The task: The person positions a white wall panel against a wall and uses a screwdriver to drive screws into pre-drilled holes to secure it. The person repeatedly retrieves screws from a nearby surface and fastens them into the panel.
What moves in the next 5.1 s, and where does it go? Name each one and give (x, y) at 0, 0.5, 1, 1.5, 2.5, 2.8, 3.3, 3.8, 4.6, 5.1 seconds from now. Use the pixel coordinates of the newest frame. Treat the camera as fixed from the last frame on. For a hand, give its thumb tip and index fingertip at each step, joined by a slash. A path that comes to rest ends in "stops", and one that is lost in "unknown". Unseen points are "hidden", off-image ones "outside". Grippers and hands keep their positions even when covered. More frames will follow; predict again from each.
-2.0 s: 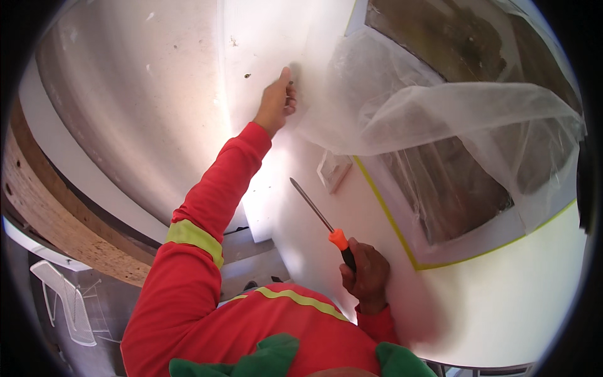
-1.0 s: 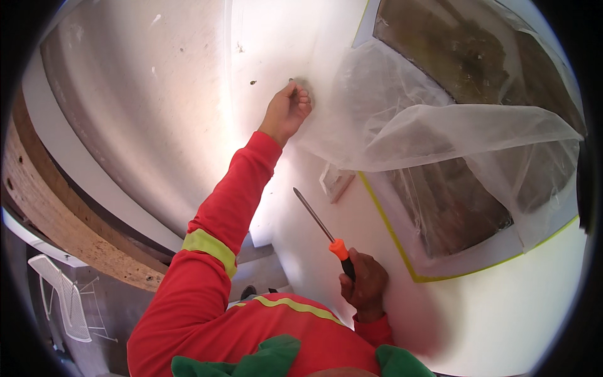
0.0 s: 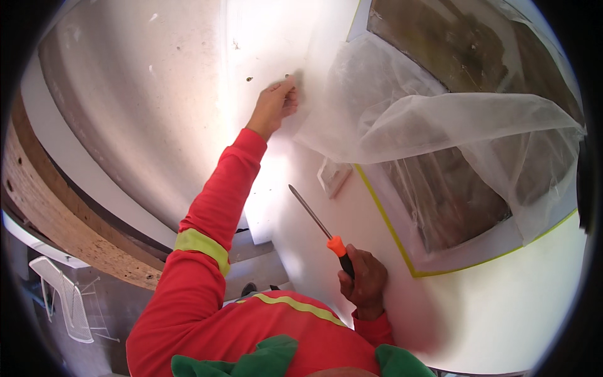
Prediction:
orange and black screwdriver: (335, 245) (336, 245) (335, 244) (336, 244) (334, 246) (339, 247) (339, 240) (297, 250) (315, 251) (306, 241)
long metal screw: (288, 77) (289, 77) (289, 77) (290, 78) (291, 79) (295, 83) (280, 165) (270, 243) (300, 254) (289, 243)
left hand: (291, 77)/(296, 90) (292, 79)/(298, 88) (292, 78)/(297, 86) (294, 81)/(294, 90) (297, 82)/(299, 86) (306, 92)/(311, 99) (275, 135)/(280, 138) (279, 257)/(287, 254) (270, 261)/(274, 248) (334, 330)/(358, 333)
right hand: (337, 270)/(347, 245) (337, 269)/(348, 244) (337, 269)/(346, 244) (336, 269)/(346, 244) (335, 270)/(345, 246) (338, 272)/(349, 247) (344, 263)/(354, 240) (289, 261)/(290, 253) (307, 265)/(306, 259) (296, 253)/(296, 249)

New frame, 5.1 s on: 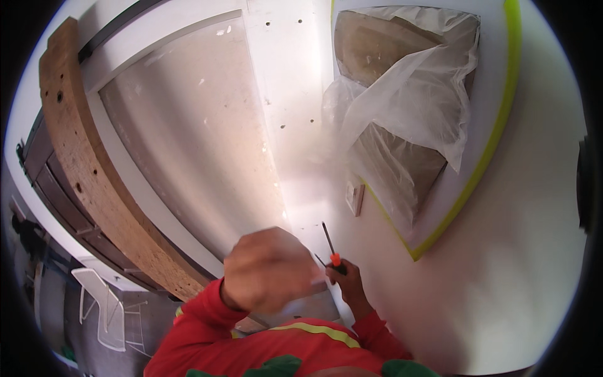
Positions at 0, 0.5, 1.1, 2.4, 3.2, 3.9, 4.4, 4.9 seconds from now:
orange and black screwdriver: (335, 259) (278, 163) (312, 240) (327, 245) (333, 243) stops
long metal screw: (320, 261) (297, 160) (264, 11) hidden (268, 18) (265, 21) (269, 23) (263, 20)
left hand: (298, 275)/(307, 273) (252, 189)/(257, 184) (266, 5)/(266, 5) (280, 17)/(278, 16) (266, 20)/(269, 17) (272, 15)/(274, 14) (265, 25)/(268, 21) (264, 16)/(266, 14)
right hand: (325, 269)/(327, 267) (268, 180)/(270, 182) (306, 249)/(307, 254) (321, 255)/(322, 259) (328, 251)/(328, 254) stops

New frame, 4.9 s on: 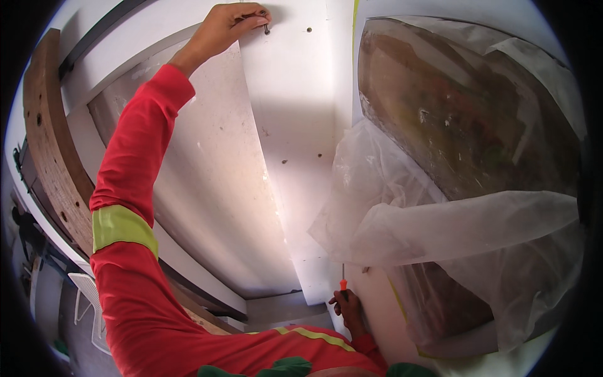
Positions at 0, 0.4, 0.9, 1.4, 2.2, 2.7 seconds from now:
left hand: (267, 21)/(271, 19) (267, 32)/(272, 28) (269, 22)/(271, 20) (255, 13)/(260, 11) (277, 30)/(272, 25) (271, 34)/(275, 27)

